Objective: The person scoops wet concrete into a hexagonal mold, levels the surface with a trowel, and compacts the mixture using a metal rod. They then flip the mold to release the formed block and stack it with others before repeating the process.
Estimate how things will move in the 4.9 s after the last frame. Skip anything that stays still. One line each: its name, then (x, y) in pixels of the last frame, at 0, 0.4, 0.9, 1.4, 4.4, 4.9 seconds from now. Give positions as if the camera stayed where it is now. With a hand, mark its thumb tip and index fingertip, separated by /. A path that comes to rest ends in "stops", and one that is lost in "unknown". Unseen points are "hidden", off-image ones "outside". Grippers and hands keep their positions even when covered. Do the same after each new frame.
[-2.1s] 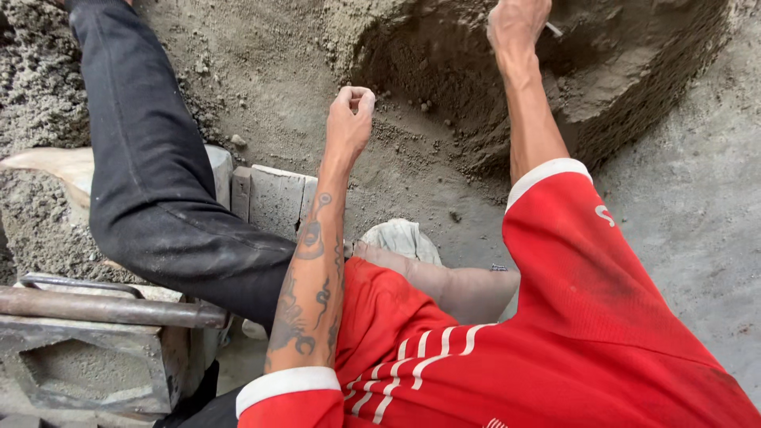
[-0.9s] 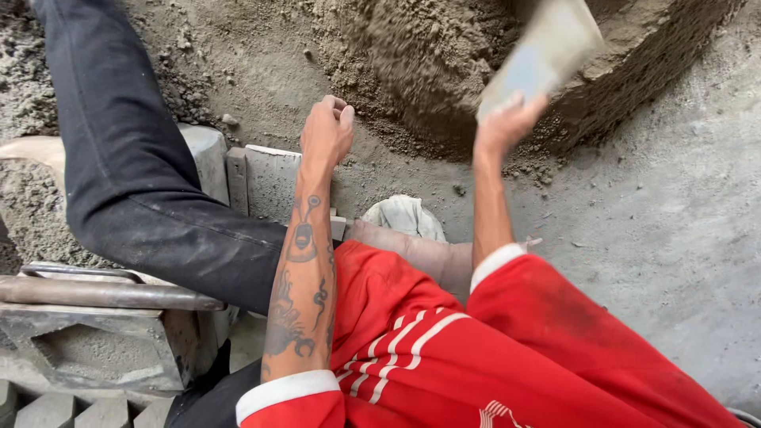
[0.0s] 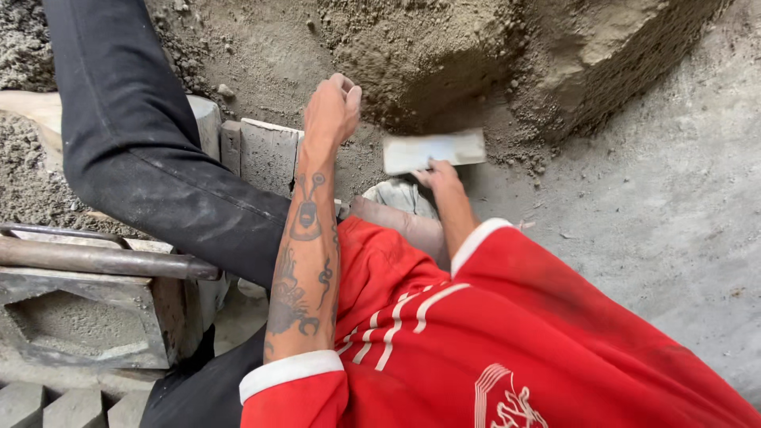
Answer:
flat rectangular metal trowel: (434, 150) (425, 99) (439, 99) (40, 250) hidden hidden
left hand: (360, 97)/(354, 100) (352, 93)/(350, 102) (334, 93)/(335, 102) outside unknown
right hand: (429, 155)/(431, 158) (422, 118)/(423, 115) (429, 129)/(433, 134) outside/(9, 191) outside outside

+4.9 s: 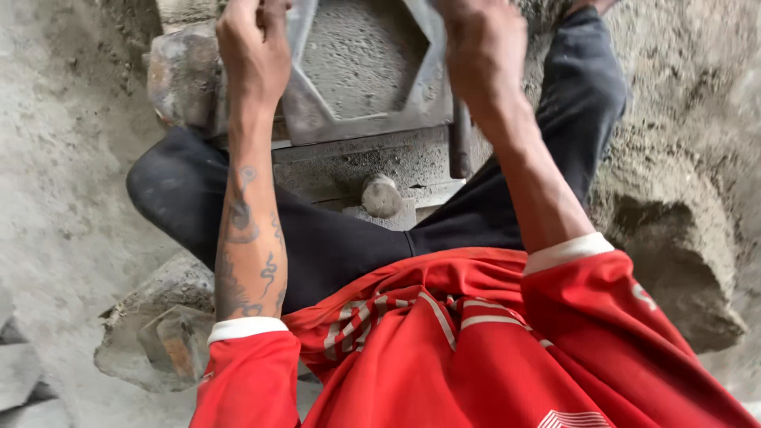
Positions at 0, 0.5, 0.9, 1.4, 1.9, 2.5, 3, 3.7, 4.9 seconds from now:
flat rectangular metal trowel: hidden (634, 212) (495, 259) (528, 253) (629, 248) (628, 83) (441, 35) (447, 49) (477, 51)
left hand: outside/(285, 14) (632, 112)/(640, 110) (596, 206)/(590, 210) (586, 210)/(579, 212) (685, 185)/(652, 181) outside (318, 33)/outside (338, 7)/outside outside
right hand: (440, 8)/(458, 38) (683, 228)/(691, 231) (486, 267)/(487, 265) (521, 255)/(520, 254) (609, 262)/(618, 265) (623, 125)/(634, 121) (432, 79)/(440, 60) (446, 14)/outside (479, 51)/(480, 41)

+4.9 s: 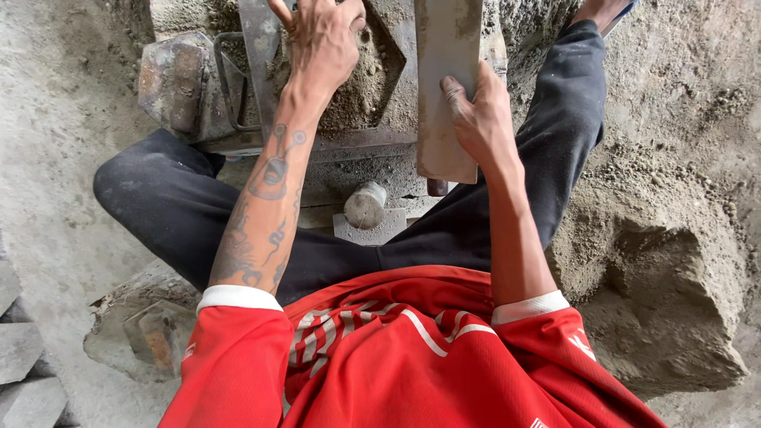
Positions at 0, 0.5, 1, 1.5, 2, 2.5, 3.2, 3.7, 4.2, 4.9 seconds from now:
flat rectangular metal trowel: (448, 81) (282, 102) (362, 86) (373, 82) (370, 82) (366, 83) (410, 91) (359, 92) (348, 80) (310, 83)
left hand: (349, 23)/(356, 21) (176, 24)/(165, 6) (255, 39)/(234, 28) (253, 37)/(241, 19) unknown
right hand: (449, 82)/(452, 71) (305, 113)/(324, 118) (360, 59)/(378, 74) (382, 33)/(399, 54) (361, 19)/(353, 24) (374, 32)/(385, 57) (426, 61)/(430, 83) (350, 69)/(372, 73) (337, 62)/(370, 64) (400, 3)/(404, 18)

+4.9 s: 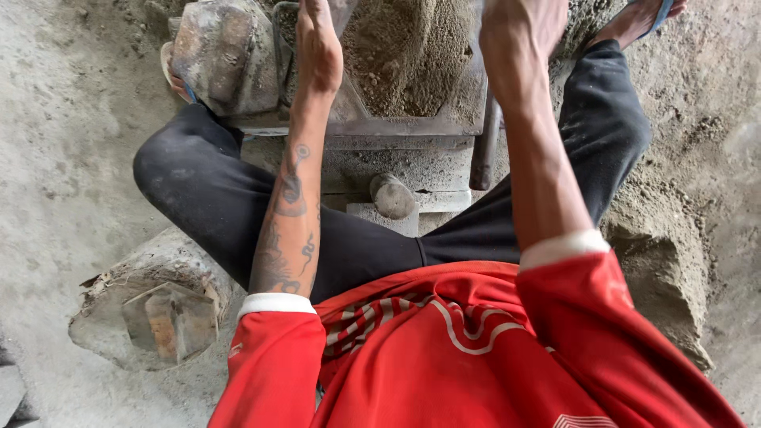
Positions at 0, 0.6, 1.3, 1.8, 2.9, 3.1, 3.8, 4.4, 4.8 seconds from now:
flat rectangular metal trowel: (394, 61) (360, 59) (523, 72) (496, 76) (461, 114) (588, 196) (580, 267) (591, 261) (637, 250)
left hand: (309, 2)/outside outside (382, 27)/outside (386, 33)/outside (475, 52)/(477, 33) unknown
right hand: outside/(508, 7) (380, 40)/(379, 57) (543, 71)/(534, 98) (521, 56)/(520, 85) (485, 68)/(471, 94) (636, 140)/(629, 171) (598, 271)/(586, 271) (584, 249)/(578, 258) (658, 199)/(649, 221)

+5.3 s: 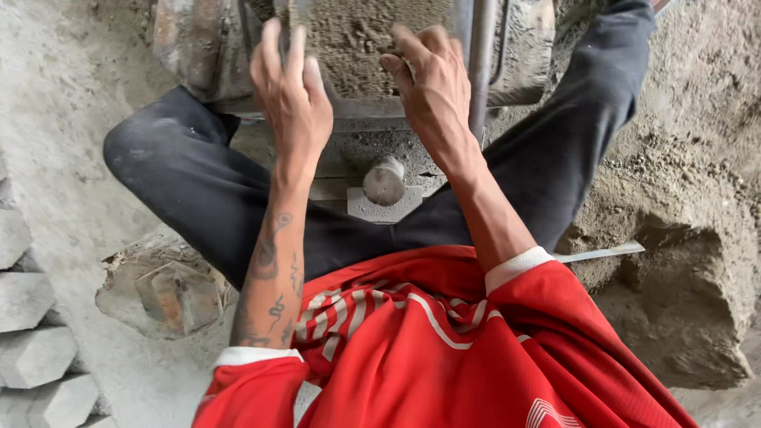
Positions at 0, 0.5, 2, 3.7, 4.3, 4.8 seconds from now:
left hand: (318, 62)/(308, 34) (348, 74)/(288, 26) (307, 30)/(293, 18) (309, 17)/outside (260, 34)/outside (296, 32)/outside
right hand: (396, 58)/(398, 36) (349, 36)/(364, 34) (403, 18)/(404, 5) (417, 26)/outside (317, 91)/(376, 11) (434, 17)/outside

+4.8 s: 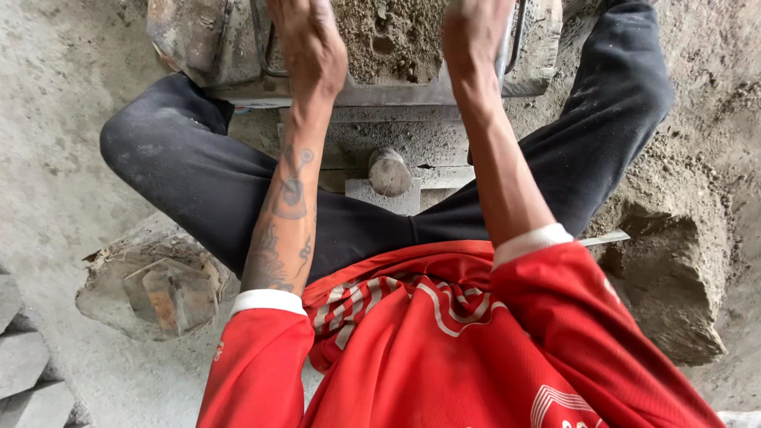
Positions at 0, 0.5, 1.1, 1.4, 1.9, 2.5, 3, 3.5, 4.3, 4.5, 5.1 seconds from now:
hexagonal metal press lid with handle: (202, 36) (202, 36) (157, 3) outside outside outside outside outside (387, 3) stops
metal rod: (504, 50) (504, 50) (504, 50) (504, 50) (504, 50) (504, 50) (504, 50) (504, 50) (517, 57) (541, 67) (401, 73)
left hand: (319, 9)/outside outside (209, 52)/(154, 26) (221, 62)/(164, 19) (164, 40)/outside (368, 22)/outside (369, 17)/outside (365, 9)/outside (365, 51)/outside (349, 41)/outside (352, 50)/outside
right hand: (462, 0)/outside outside outside outside (184, 3)/outside (418, 32)/outside (408, 30)/outside (408, 23)/outside (496, 79)/(485, 122) (516, 53)/(492, 97) (424, 57)/(406, 116)

